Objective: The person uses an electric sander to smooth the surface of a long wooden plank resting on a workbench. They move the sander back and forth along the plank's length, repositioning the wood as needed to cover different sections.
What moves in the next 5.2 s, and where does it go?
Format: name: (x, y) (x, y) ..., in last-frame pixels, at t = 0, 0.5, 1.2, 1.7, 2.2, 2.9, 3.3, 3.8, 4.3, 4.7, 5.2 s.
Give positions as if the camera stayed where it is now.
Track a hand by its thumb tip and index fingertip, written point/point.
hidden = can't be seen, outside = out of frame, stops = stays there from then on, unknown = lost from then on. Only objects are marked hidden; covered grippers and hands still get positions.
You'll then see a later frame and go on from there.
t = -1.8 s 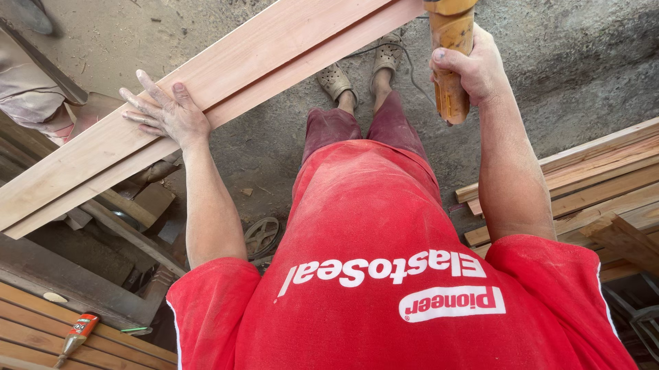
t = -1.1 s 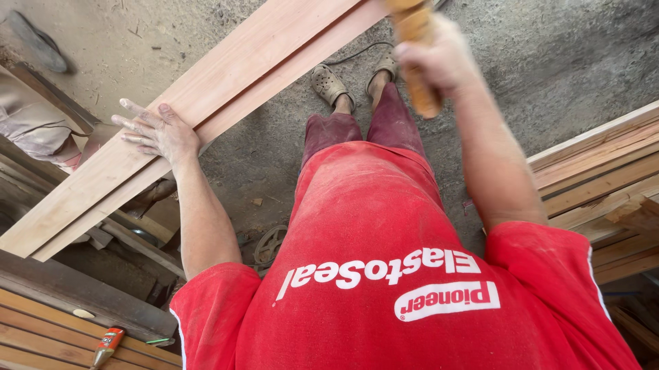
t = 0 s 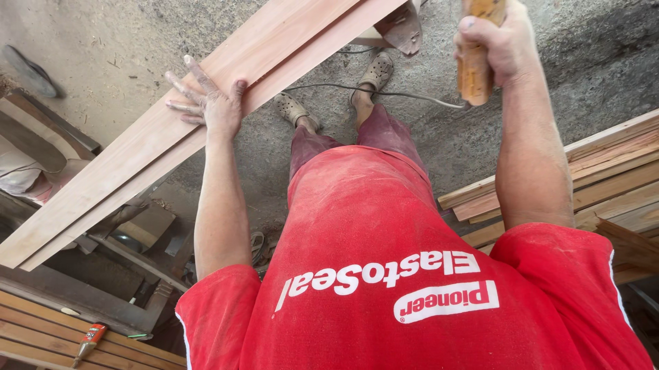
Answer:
yellow electric sander: (481, 26) (408, 28) outside (356, 9) outside (337, 44) (325, 43) (177, 157) (190, 128) (240, 73) (162, 150)
left hand: (246, 83)/(190, 61) (247, 92)/(187, 65) (244, 92)/(186, 67) (241, 90)/(182, 68) (235, 111)/(180, 94) (212, 136)/(167, 122) (232, 139)/(190, 129) (185, 172)/(211, 152) (187, 140)/(231, 126) (244, 79)/(284, 89) (157, 163)/(200, 148)
right hand: (468, 24)/(476, 5) (396, 52)/(401, 26) outside (352, 44)/(354, 18) outside (337, 68)/(340, 55) (325, 72)/(328, 57) (188, 184)/(189, 167) (199, 153)/(200, 135) (242, 103)/(242, 92) (174, 171)/(176, 154)

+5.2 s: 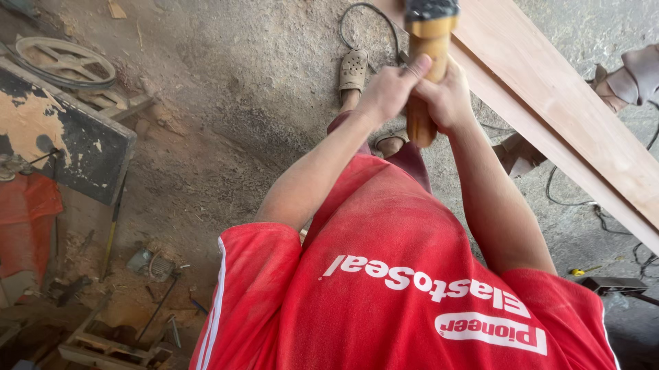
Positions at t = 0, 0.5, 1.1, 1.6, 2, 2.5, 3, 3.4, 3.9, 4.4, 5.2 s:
yellow electric sander: (428, 53) (424, 40) (541, 136) (601, 214) (567, 191) (576, 197) (582, 210) (607, 240) (589, 221) (612, 240) (610, 244)
left hand: (424, 61)/(424, 93) (420, 50)/(422, 85) (526, 140)/(498, 146) (529, 115)/(545, 68) (522, 100)/(526, 49) (511, 92)/(530, 43) (511, 94)/(529, 30) (487, 111)/(511, 39) (497, 116)/(519, 57) (508, 126)/(536, 67) (505, 128)/(532, 67)
right hand: (409, 81)/(417, 67) (408, 73)/(417, 57) (521, 156)/(533, 139) (586, 218)/(582, 208) (552, 204)/(554, 189) (565, 207)/(557, 189) (565, 222)/(565, 205) (596, 244)/(592, 232) (573, 232)/(575, 220) (602, 243)/(599, 232) (605, 242)/(601, 235)

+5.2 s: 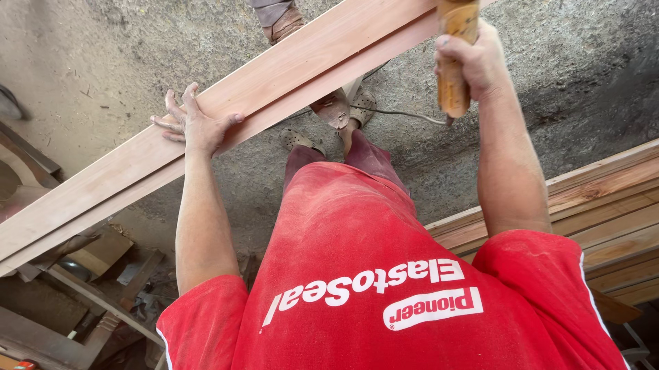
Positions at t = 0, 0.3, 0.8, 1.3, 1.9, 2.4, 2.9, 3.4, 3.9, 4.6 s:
yellow electric sander: (458, 29) (495, 31) (427, 52) (477, 43) (484, 51) (392, 55) (487, 39) (322, 89) (392, 51) (277, 115)
left hand: (246, 119)/(196, 85) (245, 117)/(196, 82) (243, 113)/(194, 80) (244, 116)/(195, 84) (242, 118)/(193, 85) (242, 119)/(193, 83) (243, 119)/(194, 85) (235, 115)/(188, 85) (212, 96)/(186, 91) (313, 204)/(302, 181)
right hand: (440, 43)/(444, 31) (488, 20)/(489, 9) (415, 78)/(419, 56) (461, 58)/(465, 39) (471, 67)/(471, 50) (379, 78)/(384, 55) (484, 22)/(480, 21) (318, 112)/(324, 89) (378, 70)/(386, 54) (281, 138)/(283, 125)

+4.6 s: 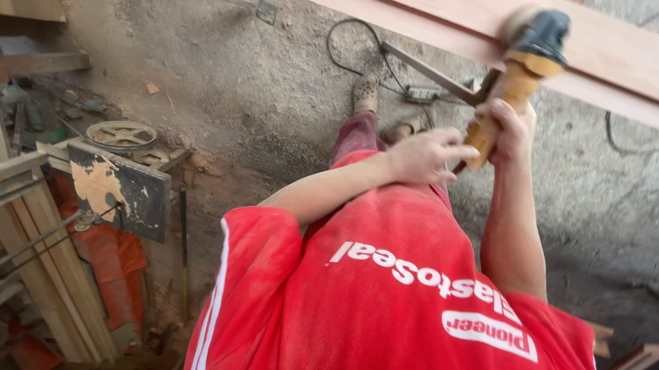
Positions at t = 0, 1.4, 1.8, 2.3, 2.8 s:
yellow electric sander: (517, 84) (591, 189) (635, 231) (647, 210) (589, 163)
black power cord: (396, 80) (422, 119) (384, 153) (435, 93) (458, 121)
left hand: (451, 179)/(474, 155) (451, 182)/(450, 175) (315, 126)/(312, 120) (355, 137)/(351, 133) (412, 123)/(422, 90)
right hand: (498, 104)/(497, 95) (593, 193)/(579, 174) outside/(645, 206) (631, 222)/(627, 194) (562, 176)/(572, 149)

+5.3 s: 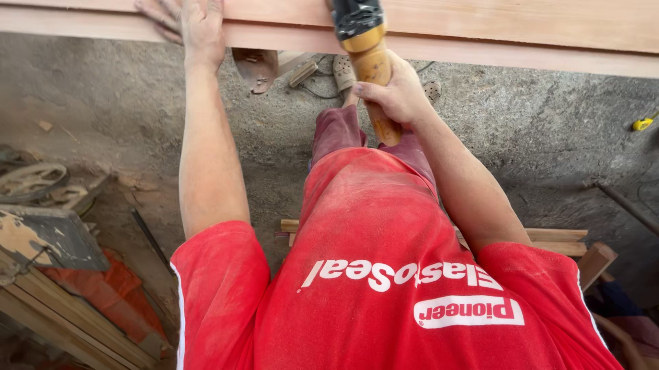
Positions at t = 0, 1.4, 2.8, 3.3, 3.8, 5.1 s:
yellow electric sander: (370, 62) (569, 67) (477, 78) (546, 86) (466, 80) (468, 58)
right hand: (360, 86)/(368, 63) (554, 75)/(552, 65) (461, 97)/(466, 78) (528, 98)/(525, 86) (454, 102)/(461, 80) (449, 77)/(451, 63)

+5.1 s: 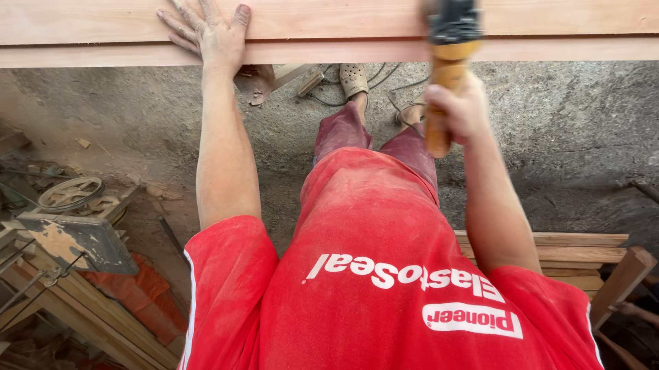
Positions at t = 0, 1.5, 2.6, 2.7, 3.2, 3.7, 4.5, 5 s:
yellow electric sander: (450, 70) (497, 82) (401, 69) (372, 71) (517, 78) (488, 85) (567, 97) (579, 98)
left hand: (246, 8)/outside (264, 63)/(199, 7) (232, 7)/(232, 3) (239, 13)/outside (240, 25)/outside (392, 37)/outside (368, 33)/outside (367, 33)/outside
right hand: (431, 88)/(436, 75) (468, 101)/(473, 93) (384, 94)/(392, 80) (361, 96)/(369, 76) (496, 92)/(500, 82) (472, 105)/(478, 91) (545, 109)/(549, 95) (561, 103)/(564, 91)

